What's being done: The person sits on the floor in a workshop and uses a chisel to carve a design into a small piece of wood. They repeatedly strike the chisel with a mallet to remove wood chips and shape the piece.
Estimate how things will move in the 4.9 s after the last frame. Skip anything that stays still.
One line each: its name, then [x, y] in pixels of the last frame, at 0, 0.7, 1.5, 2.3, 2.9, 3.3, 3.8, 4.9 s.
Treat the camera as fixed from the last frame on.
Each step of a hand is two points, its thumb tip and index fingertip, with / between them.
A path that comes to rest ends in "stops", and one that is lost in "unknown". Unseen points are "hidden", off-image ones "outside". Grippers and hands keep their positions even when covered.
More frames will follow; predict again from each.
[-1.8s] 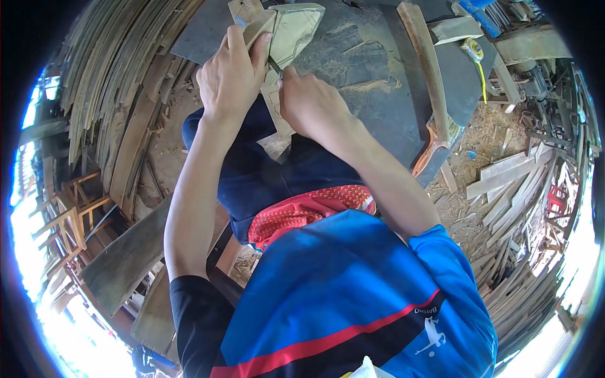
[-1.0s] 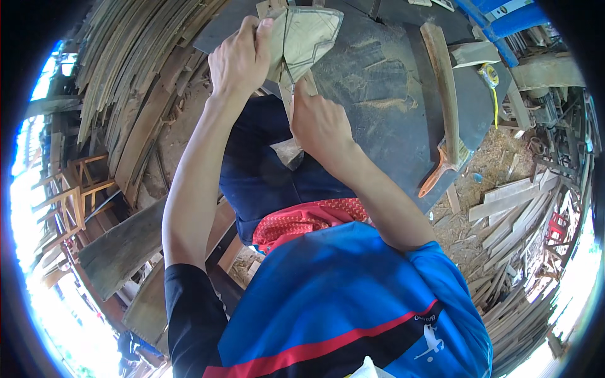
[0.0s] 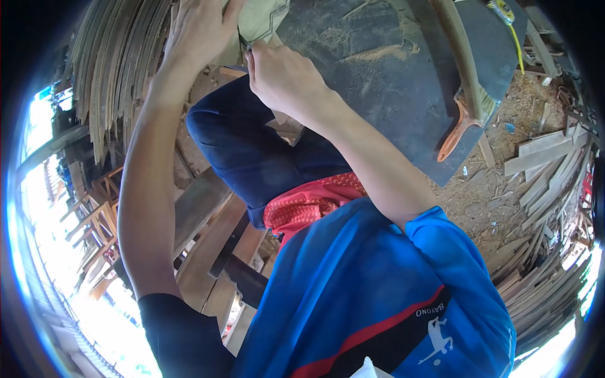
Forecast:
wooden block with black marker outline: [259, 17] [244, 35] [238, 39] [231, 35] [227, 29] [249, 28] [240, 39] [257, 45]
long thin metal file with dark handle: [246, 44] [253, 62] [249, 38] [251, 35] [259, 48] [269, 51] [260, 45] [263, 57]
right hand: [250, 58]/[264, 63] [271, 91]/[277, 90] [265, 68]/[271, 70] [251, 42]/[262, 40] [274, 76]/[285, 75] [271, 75]/[284, 78] [269, 68]/[281, 72] [274, 72]/[290, 78]

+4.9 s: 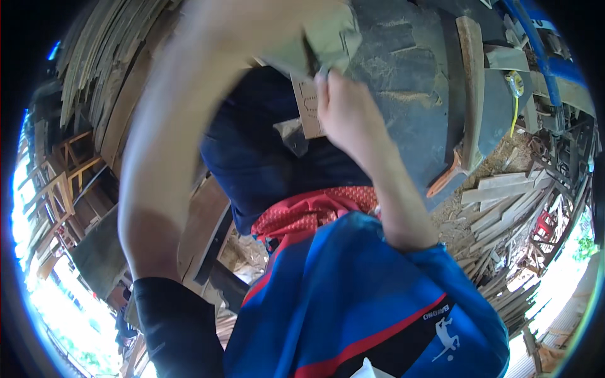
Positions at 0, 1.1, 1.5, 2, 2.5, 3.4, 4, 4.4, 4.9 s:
wooden block with black marker outline: [317, 45] [333, 38] [336, 37] [341, 37] [336, 1] [323, 11] [323, 13] [321, 12] outside
long thin metal file with dark handle: [312, 59] [338, 47] [336, 56] [339, 51] [322, 30] [315, 47] [318, 51] [317, 50] [328, 57]
left hand: outside [157, 50]/[218, 8] [281, 36]/[278, 46] [319, 33]/[302, 42] [312, 20]/[288, 7] [310, 27]/[292, 9] [311, 30]/[295, 9] [307, 25]/[291, 9] [377, 13]/outside
right hand: [320, 79]/[328, 89] [353, 77]/[361, 84] [349, 78]/[359, 81] [353, 77]/[361, 83] [337, 65]/[347, 72] [319, 68]/[329, 85] [323, 67]/[334, 79] [314, 70]/[333, 75] [324, 70]/[335, 67]

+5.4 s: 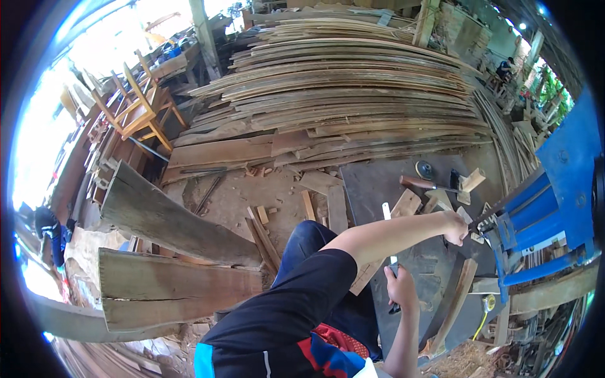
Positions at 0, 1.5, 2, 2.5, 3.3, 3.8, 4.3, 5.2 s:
wooden block with black marker outline: hidden [417, 228] [407, 233] [406, 235] [411, 237] [412, 245] [410, 244] [405, 246]
left hand: [459, 247]/[456, 240] [418, 249]/[433, 227] [420, 250]/[420, 233] [391, 275]/[424, 245] [395, 241]/[410, 238] [401, 240]/[414, 241] [401, 235]/[412, 236] [404, 231]/[415, 233]
right hand: [387, 269]/[389, 274] [390, 263]/[389, 274] [383, 264]/[384, 275] [383, 267]/[383, 271] [384, 263]/[386, 266] [381, 270]/[383, 276] [383, 267]/[383, 270] [378, 265]/[378, 265]

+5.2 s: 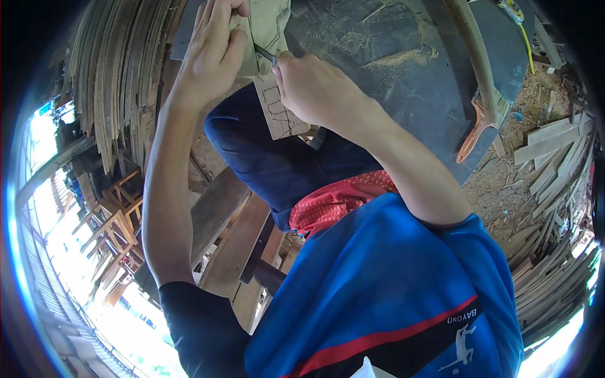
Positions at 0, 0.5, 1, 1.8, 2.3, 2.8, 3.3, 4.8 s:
wooden block with black marker outline: [261, 33] [257, 23] [264, 24] [265, 27] [262, 35] [252, 23] [266, 32] [313, 69]
long thin metal file with dark handle: [265, 54] [265, 52] [266, 54] [280, 67] [276, 66] [310, 90] [337, 113] [380, 136]
left hand: [232, 28]/[245, 9] [241, 14]/outside [257, 27]/[221, 32] [248, 22]/[214, 17] [251, 21]/[216, 16] [232, 19]/[207, 23] [251, 46]/[221, 46] [229, 47]/[256, 62]
right hand: [284, 79]/[290, 75] [288, 76]/[296, 72] [283, 78]/[291, 74] [288, 84]/[301, 92] [292, 94]/[299, 94] [334, 118]/[342, 119] [382, 141]/[385, 132] [302, 26]/outside

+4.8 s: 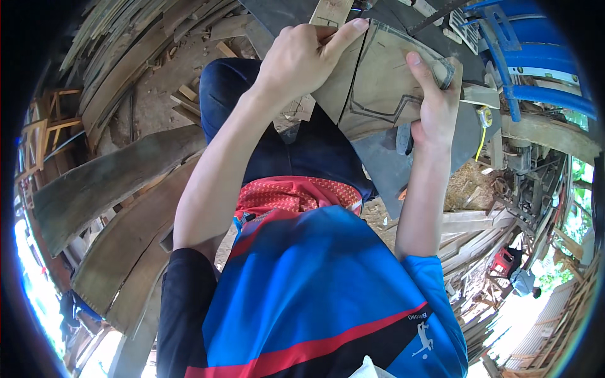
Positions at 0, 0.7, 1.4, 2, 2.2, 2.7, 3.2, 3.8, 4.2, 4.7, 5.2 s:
wooden block with black marker outline: [380, 80] [374, 81] [381, 85] [379, 88] [378, 88] [370, 50] [373, 58] [376, 60] [375, 56] [375, 56] [370, 55]
left hand: [366, 28]/[336, 46] [350, 16]/[296, 56] [370, 27]/[328, 40] [371, 33]/[331, 42] [365, 22]/[327, 41] [339, 66]/[336, 57] [332, 70]/[331, 56] [330, 82]/[331, 59] [322, 83]/[324, 57] [330, 84]/[330, 59] [317, 83]/[319, 60]
right hand: [407, 58]/[421, 47] [414, 52]/[419, 41] [422, 62]/[419, 49] [420, 73]/[423, 59] [424, 73]/[421, 63] [414, 80]/[394, 64] [408, 109]/[406, 88] [413, 115]/[413, 92] [416, 111]/[419, 92] [417, 114]/[415, 88] [412, 112]/[415, 93]

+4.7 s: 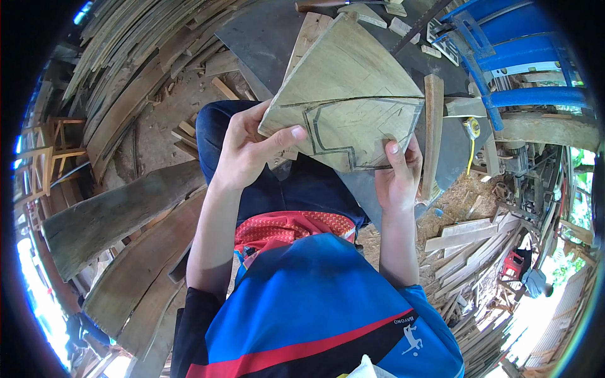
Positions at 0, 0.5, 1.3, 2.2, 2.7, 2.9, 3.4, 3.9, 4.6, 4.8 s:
wooden block with black marker outline: [344, 96] [339, 97] [331, 100] [335, 101] [337, 101] [336, 101] [337, 100] [324, 95] [312, 74] [308, 71]
long thin metal file with dark handle: [380, 175] [380, 175] [380, 175] [380, 175] [380, 175] [380, 175] [380, 175] [380, 175] [384, 111] [384, 114]
left hand: [302, 132]/[303, 105] [291, 133]/[294, 108] [284, 134]/[285, 107] [292, 138]/[290, 111] [294, 141]/[291, 111] [292, 142]/[291, 109] [290, 144]/[289, 109] [286, 83]/[283, 38] [290, 82]/[276, 66] [291, 79]/[274, 65]
right hand: [391, 145]/[389, 118] [385, 146]/[387, 125] [376, 150]/[380, 132] [381, 151]/[379, 125] [383, 152]/[386, 130] [382, 153]/[386, 130] [382, 154]/[387, 129] [347, 117]/[358, 98] [382, 146]/[396, 141] [386, 147]/[396, 139]

